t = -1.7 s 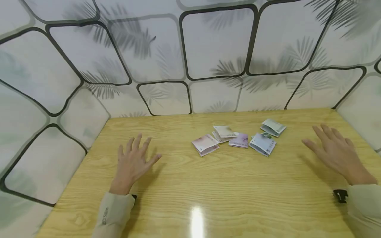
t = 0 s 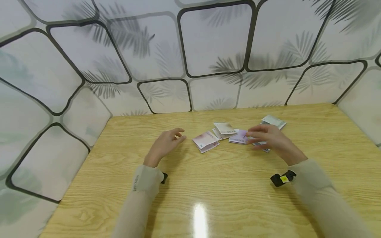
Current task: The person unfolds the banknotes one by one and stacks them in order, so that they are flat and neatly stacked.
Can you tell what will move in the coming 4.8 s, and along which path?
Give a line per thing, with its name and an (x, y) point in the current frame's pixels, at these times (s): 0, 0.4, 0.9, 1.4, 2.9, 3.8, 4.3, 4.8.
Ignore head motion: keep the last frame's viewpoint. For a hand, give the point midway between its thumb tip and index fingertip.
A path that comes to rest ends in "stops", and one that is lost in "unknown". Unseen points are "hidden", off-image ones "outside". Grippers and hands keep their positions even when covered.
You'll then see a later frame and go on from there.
pink 100 banknote: (206, 141) (206, 141) (206, 141) (206, 141) (207, 142) (207, 139) (213, 136) (218, 136)
left hand: (185, 134) (189, 134) (194, 133) (198, 134) (205, 133) (192, 129) (194, 130) (199, 136)
right hand: (247, 131) (239, 133) (232, 137) (228, 138) (222, 139) (223, 145) (232, 133) (236, 134)

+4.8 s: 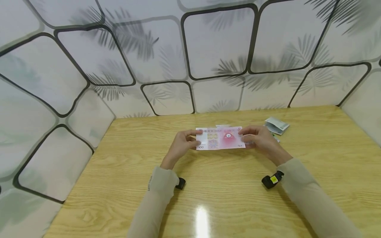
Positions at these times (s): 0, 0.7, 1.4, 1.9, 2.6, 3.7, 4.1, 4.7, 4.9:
pink 100 banknote: (220, 138) (220, 144) (221, 157) (216, 161) (203, 158) stops
left hand: (202, 138) (201, 145) (201, 155) (198, 159) (200, 141) (230, 132) (243, 128) (254, 119) (255, 118)
right hand: (238, 136) (238, 143) (238, 155) (234, 160) (258, 138) (287, 126) (288, 124) (291, 123) (293, 121)

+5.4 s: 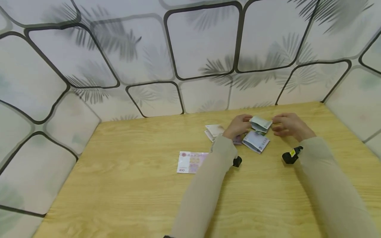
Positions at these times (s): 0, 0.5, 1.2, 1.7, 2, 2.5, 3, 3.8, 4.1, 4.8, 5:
green 50 banknote: (261, 124) (260, 126) (259, 119) (259, 119) (255, 118) (247, 120) (242, 122) (234, 125) (231, 128) (221, 134) (219, 135)
left hand: (252, 121) (253, 121) (255, 118) (246, 113) (238, 117) (227, 119) (222, 121) (213, 124) (210, 126) (200, 133) (198, 133)
right hand: (273, 119) (268, 115) (263, 113) (268, 112) (266, 114) (265, 118) (258, 119) (252, 123) (249, 125) (239, 131) (237, 132)

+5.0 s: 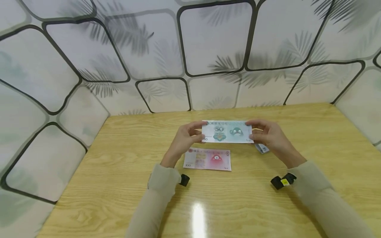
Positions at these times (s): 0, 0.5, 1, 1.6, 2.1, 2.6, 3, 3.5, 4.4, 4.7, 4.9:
green 50 banknote: (227, 132) (219, 137) (214, 140) (212, 145) (212, 149) (211, 152) (210, 156) (208, 158) stops
left hand: (205, 129) (197, 134) (192, 138) (192, 142) (192, 145) (191, 146) (191, 150) (190, 152) (187, 136) (191, 132) (193, 130)
right hand: (244, 130) (237, 136) (234, 139) (232, 144) (232, 148) (230, 151) (228, 153) (228, 155) (245, 135) (253, 126) (255, 125)

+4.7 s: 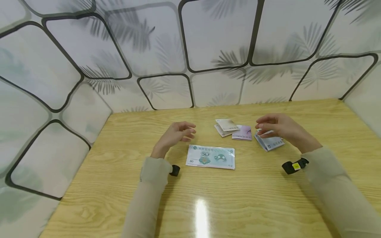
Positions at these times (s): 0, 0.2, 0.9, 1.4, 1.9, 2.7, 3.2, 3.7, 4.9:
beige 20 banknote: (226, 127) (226, 127) (226, 127) (226, 127) (226, 127) (226, 127) (224, 126) (227, 123) (220, 120)
left hand: (194, 129) (196, 127) (206, 124) (208, 123) (212, 122) (218, 124) (219, 120) (211, 114) (200, 118)
right hand: (257, 123) (260, 122) (260, 118) (250, 117) (243, 120) (236, 122) (232, 121) (233, 119) (240, 116)

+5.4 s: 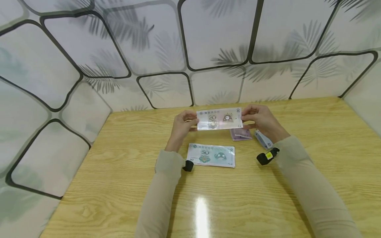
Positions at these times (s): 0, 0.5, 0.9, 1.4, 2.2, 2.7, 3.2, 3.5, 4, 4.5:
beige 20 banknote: (220, 119) (219, 121) (218, 122) (216, 125) (215, 131) (213, 134) (212, 139) (213, 143) (213, 151) (211, 154)
left hand: (198, 118) (199, 120) (197, 122) (195, 124) (194, 130) (192, 132) (191, 135) (192, 138) (194, 144) (192, 146)
right hand: (240, 116) (239, 116) (237, 118) (237, 123) (236, 128) (234, 133) (233, 136) (233, 139) (231, 144) (233, 145)

